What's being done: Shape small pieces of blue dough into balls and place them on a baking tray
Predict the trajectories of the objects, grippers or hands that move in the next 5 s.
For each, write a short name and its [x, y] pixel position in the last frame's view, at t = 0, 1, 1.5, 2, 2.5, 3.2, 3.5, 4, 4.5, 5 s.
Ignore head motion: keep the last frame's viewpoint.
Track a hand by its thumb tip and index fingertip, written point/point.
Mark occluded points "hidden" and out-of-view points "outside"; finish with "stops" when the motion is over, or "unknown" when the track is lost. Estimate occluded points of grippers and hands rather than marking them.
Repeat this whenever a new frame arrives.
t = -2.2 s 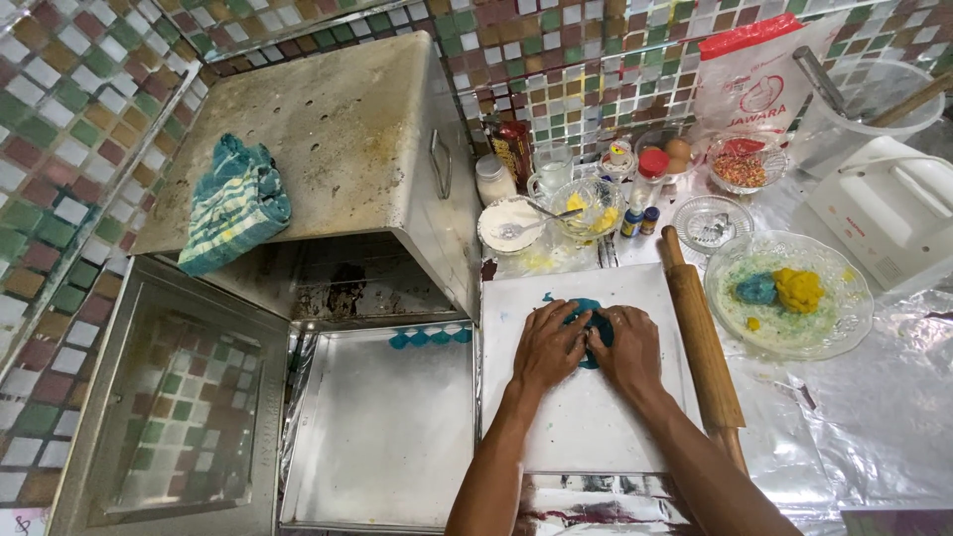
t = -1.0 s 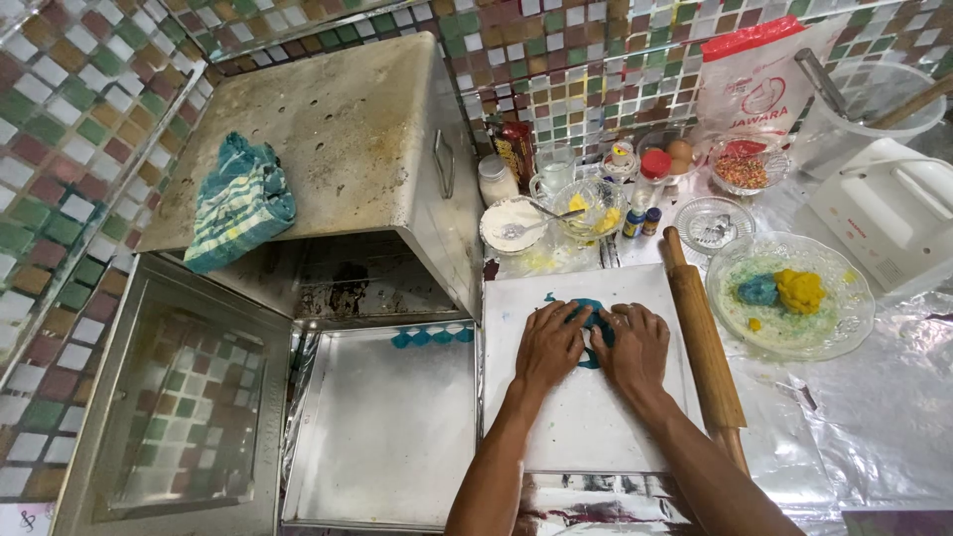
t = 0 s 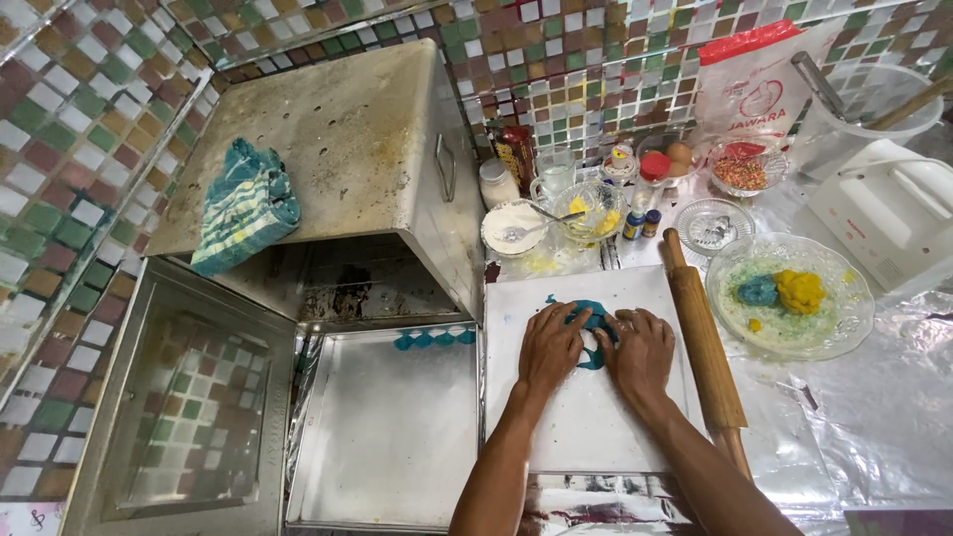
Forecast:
left hand: [575, 329]/[590, 312] [565, 328]/[574, 299] [552, 322]/[546, 295] [551, 319]/[548, 300] [548, 320]/[548, 302] stops
right hand: [600, 331]/[608, 319] [637, 315]/[635, 304] [621, 325]/[618, 313] [612, 329]/[612, 323] [610, 328]/[608, 324] [591, 335]/[599, 312] [596, 332]/[604, 314] [595, 331]/[602, 311] [595, 331]/[600, 312] [593, 328]/[591, 313]

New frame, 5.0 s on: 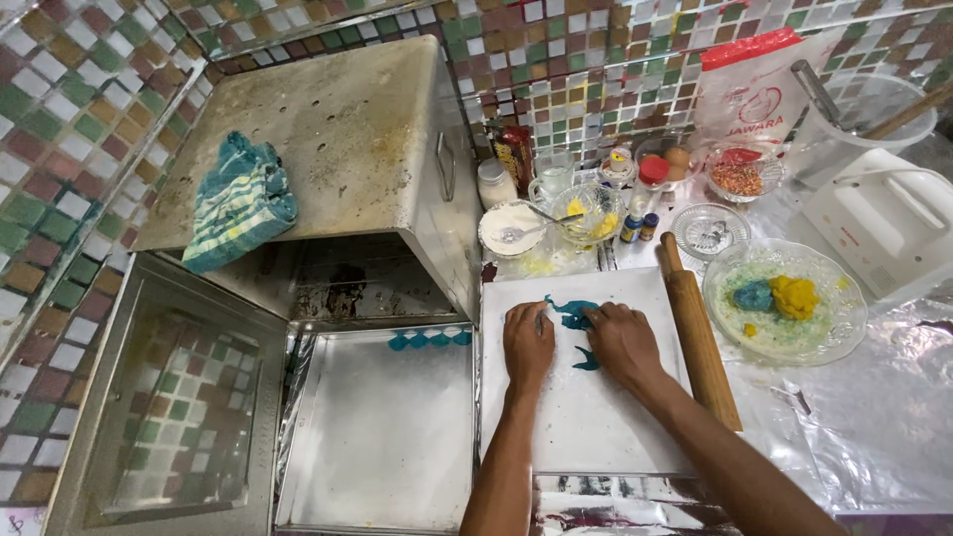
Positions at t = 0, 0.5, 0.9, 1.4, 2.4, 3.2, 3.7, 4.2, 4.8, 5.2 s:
small metal cookie cutter: hidden hidden hidden [591, 316] [599, 326] [601, 328] [598, 336] hidden hidden hidden
left hand: [542, 317]/[547, 306] [546, 318]/[551, 307] [545, 318]/[552, 310] [545, 318]/[551, 311] [543, 319]/[552, 313] [587, 332]/[591, 332] [585, 328]/[584, 329] [565, 327]/[577, 323] [561, 329]/[577, 322] [560, 328]/[573, 309]
right hand: [590, 331]/[588, 316] [599, 324]/[600, 326] [595, 326]/[595, 327] [594, 331]/[588, 314] [597, 339]/[603, 323] [605, 339]/[606, 322] [596, 345]/[597, 338] [597, 344]/[603, 342] [593, 333]/[596, 328] [594, 330]/[594, 324]

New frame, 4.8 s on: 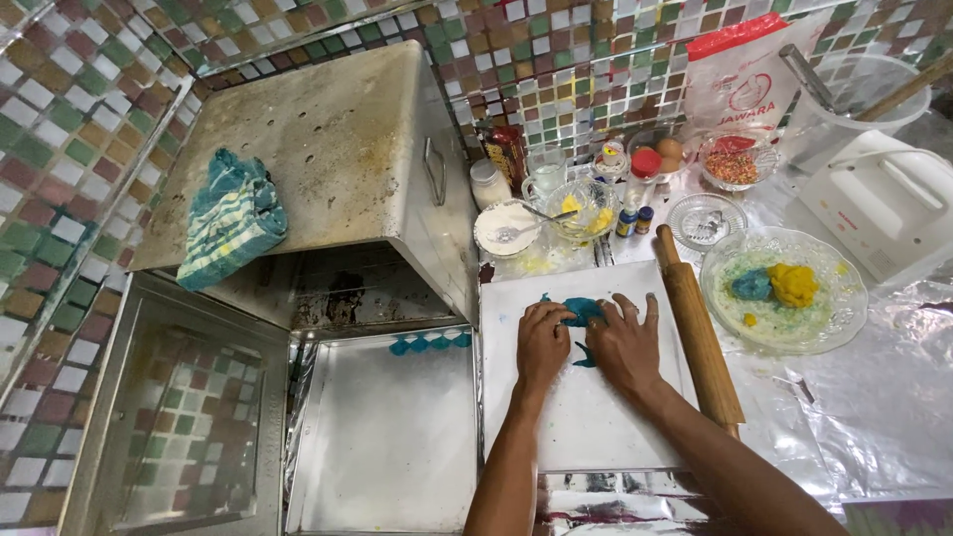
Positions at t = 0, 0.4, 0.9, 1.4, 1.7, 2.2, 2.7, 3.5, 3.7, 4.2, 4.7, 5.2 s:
small blue dough piece: hidden hidden hidden hidden [575, 321] [569, 324] [542, 304] [405, 343] [376, 351] stops
left hand: [558, 326]/[574, 319] [558, 325]/[569, 306] [558, 324]/[569, 305] [566, 325]/[577, 301] [567, 322]/[574, 311] [570, 316]/[571, 320] [545, 313]/[543, 308] [392, 360]/[390, 354] [380, 359]/[370, 357] [379, 359]/[371, 356] [372, 361]/[368, 355] [367, 363]/[362, 355]

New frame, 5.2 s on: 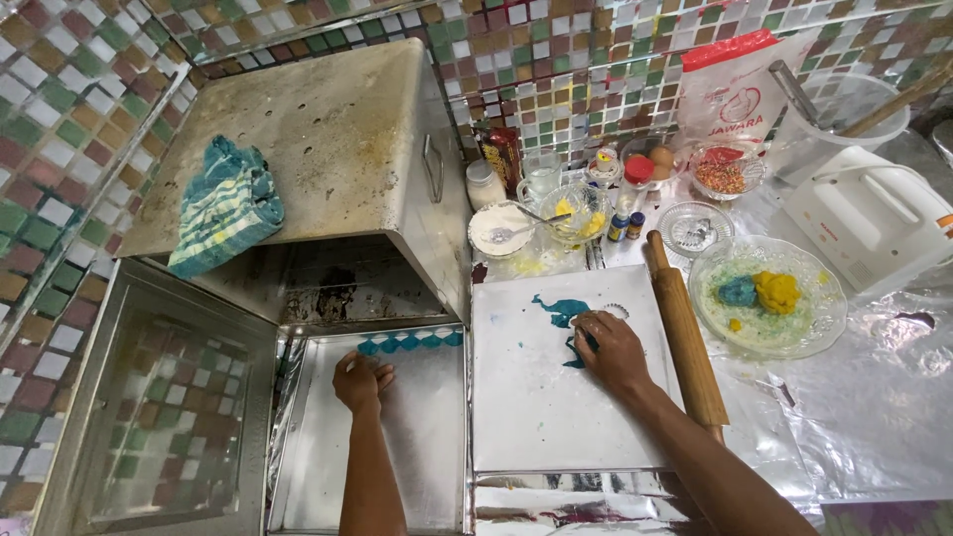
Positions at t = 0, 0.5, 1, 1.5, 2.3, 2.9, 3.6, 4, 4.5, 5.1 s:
small metal cookie cutter: [584, 339] [590, 335] [610, 312] hidden hidden hidden hidden hidden hidden hidden
left hand: [359, 361]/[354, 353] [354, 361]/[358, 354] [434, 333]/[433, 318] [539, 320]/[541, 306] [538, 323]/[545, 314] stops
right hand: [574, 329]/[573, 324] [578, 326]/[577, 324] [601, 314]/[602, 303] [592, 320]/[588, 308] [593, 321]/[589, 314] [592, 322]/[590, 318] [592, 323]/[589, 320] [592, 322]/[589, 321] [600, 327]/[597, 314] [604, 326]/[595, 313]

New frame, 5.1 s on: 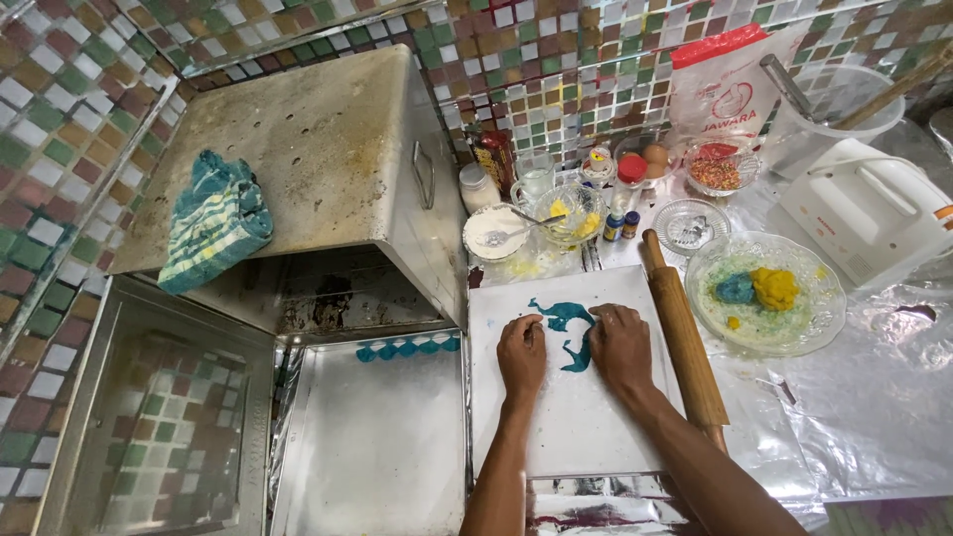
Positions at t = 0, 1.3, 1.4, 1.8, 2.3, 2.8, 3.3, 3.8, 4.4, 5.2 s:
right hand: [600, 325]/[591, 313] [570, 339]/[573, 329] [565, 341]/[572, 334] [563, 347]/[570, 344] [573, 333]/[577, 333] stops

